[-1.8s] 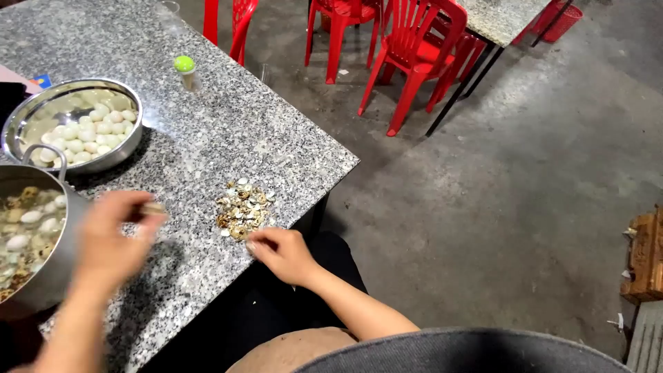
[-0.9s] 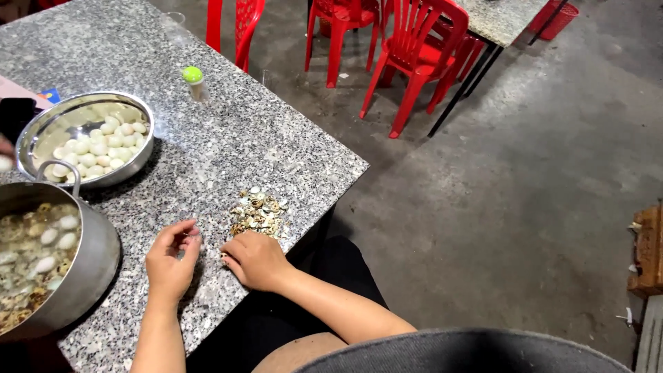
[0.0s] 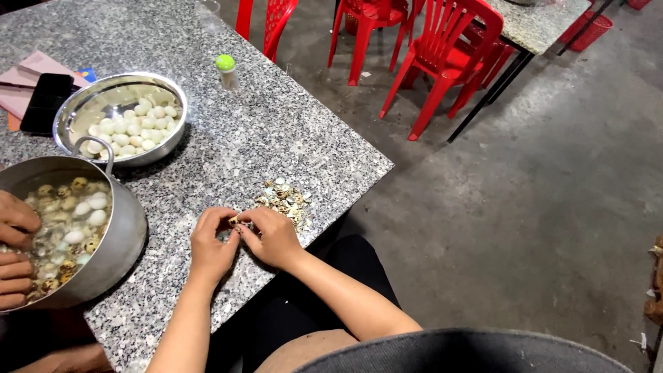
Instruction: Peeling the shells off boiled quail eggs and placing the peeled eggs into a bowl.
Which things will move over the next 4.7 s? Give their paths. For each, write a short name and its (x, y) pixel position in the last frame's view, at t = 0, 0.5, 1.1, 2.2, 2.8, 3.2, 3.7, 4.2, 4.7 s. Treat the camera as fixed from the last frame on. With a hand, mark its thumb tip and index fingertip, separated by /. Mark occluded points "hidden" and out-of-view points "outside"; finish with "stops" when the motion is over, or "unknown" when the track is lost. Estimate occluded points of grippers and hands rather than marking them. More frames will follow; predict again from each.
quail egg: (235, 221) (257, 204) (264, 206) stops
left hand: (239, 226)/(235, 216) (260, 209)/(259, 197) (267, 209)/(267, 197) (269, 210)/(268, 196) (269, 210)/(268, 196) (275, 212)/(273, 197) (274, 213)/(271, 194) stops
right hand: (240, 226)/(238, 220) (266, 204)/(263, 202) (274, 204)/(271, 204) (277, 204)/(275, 201) (275, 203)/(274, 200) (281, 200)/(278, 202) (276, 200)/(273, 200) stops

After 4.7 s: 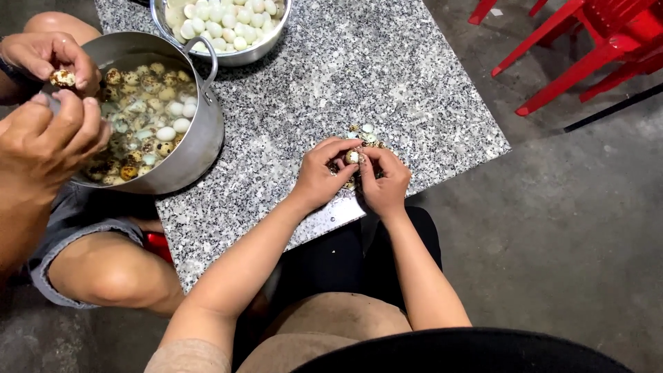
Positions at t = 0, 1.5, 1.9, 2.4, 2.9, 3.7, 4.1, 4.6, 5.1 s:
right hand: (362, 153)/(358, 151) (381, 149)/(373, 151) (365, 154)/(361, 153) (361, 155)/(359, 155) (374, 150)/(367, 151) (382, 150)/(374, 151) (357, 156)/(360, 149) (383, 145)/(375, 145) (375, 148)/(367, 146)

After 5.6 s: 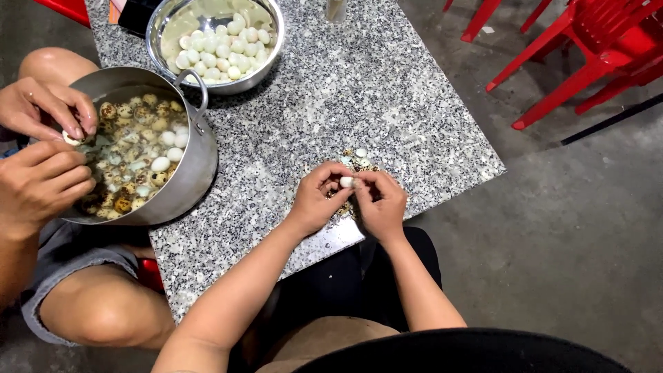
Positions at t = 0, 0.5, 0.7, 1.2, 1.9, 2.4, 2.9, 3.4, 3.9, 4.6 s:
quail egg: (347, 181) (349, 183) (348, 183) (353, 182) (341, 173) (176, 145) hidden hidden hidden (132, 151)
quail egg: hidden hidden hidden hidden hidden hidden hidden (163, 112) (150, 117) (308, 181)
left hand: (355, 189)/(352, 171) (353, 190)/(352, 175) (354, 189)/(352, 177) (356, 191)/(356, 173) (343, 180)/(343, 163) (166, 152)/(177, 139) (162, 148)/(167, 106) (172, 115)/(170, 105) (166, 121)/(153, 105) (327, 183)/(320, 173)
right hand: (358, 179)/(355, 178) (360, 182)/(356, 176) (359, 181)/(354, 179) (370, 177)/(361, 176) (381, 175)/(376, 167) (371, 179)/(362, 175) stops

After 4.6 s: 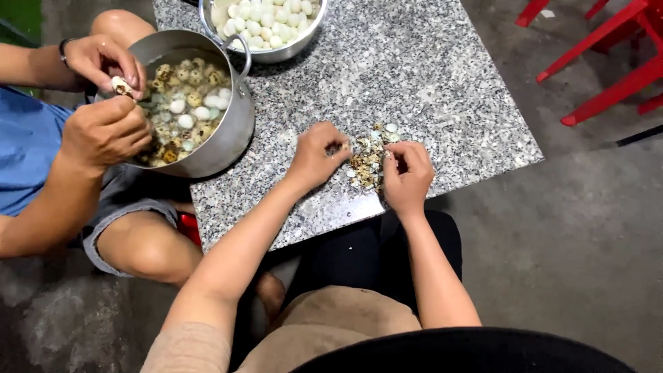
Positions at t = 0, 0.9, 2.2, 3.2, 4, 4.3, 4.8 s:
quail egg: (334, 149) (372, 156) stops
left hand: (352, 153)/(347, 142) (378, 162)/(378, 147) (374, 163)/(376, 151) (376, 164)/(380, 146) (378, 161)/(371, 153) (375, 161)/(375, 152) (377, 161)/(379, 152)

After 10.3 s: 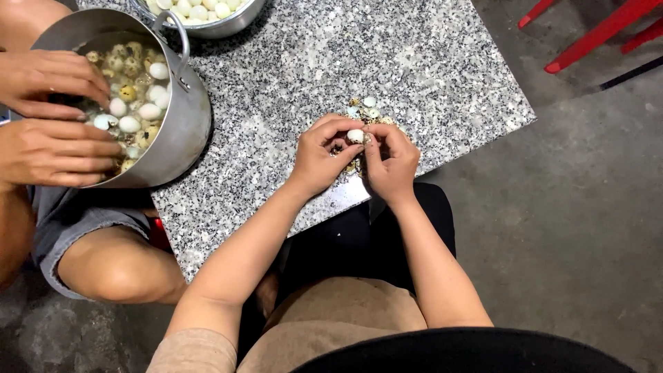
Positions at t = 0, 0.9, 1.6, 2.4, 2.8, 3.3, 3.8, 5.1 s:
right hand: (368, 134)/(364, 131) (374, 135)/(366, 132) (381, 131)/(370, 133) (368, 135)/(366, 135) (382, 133)/(374, 134) (387, 131)/(379, 133) (373, 133)/(367, 134) (381, 131)/(374, 132)

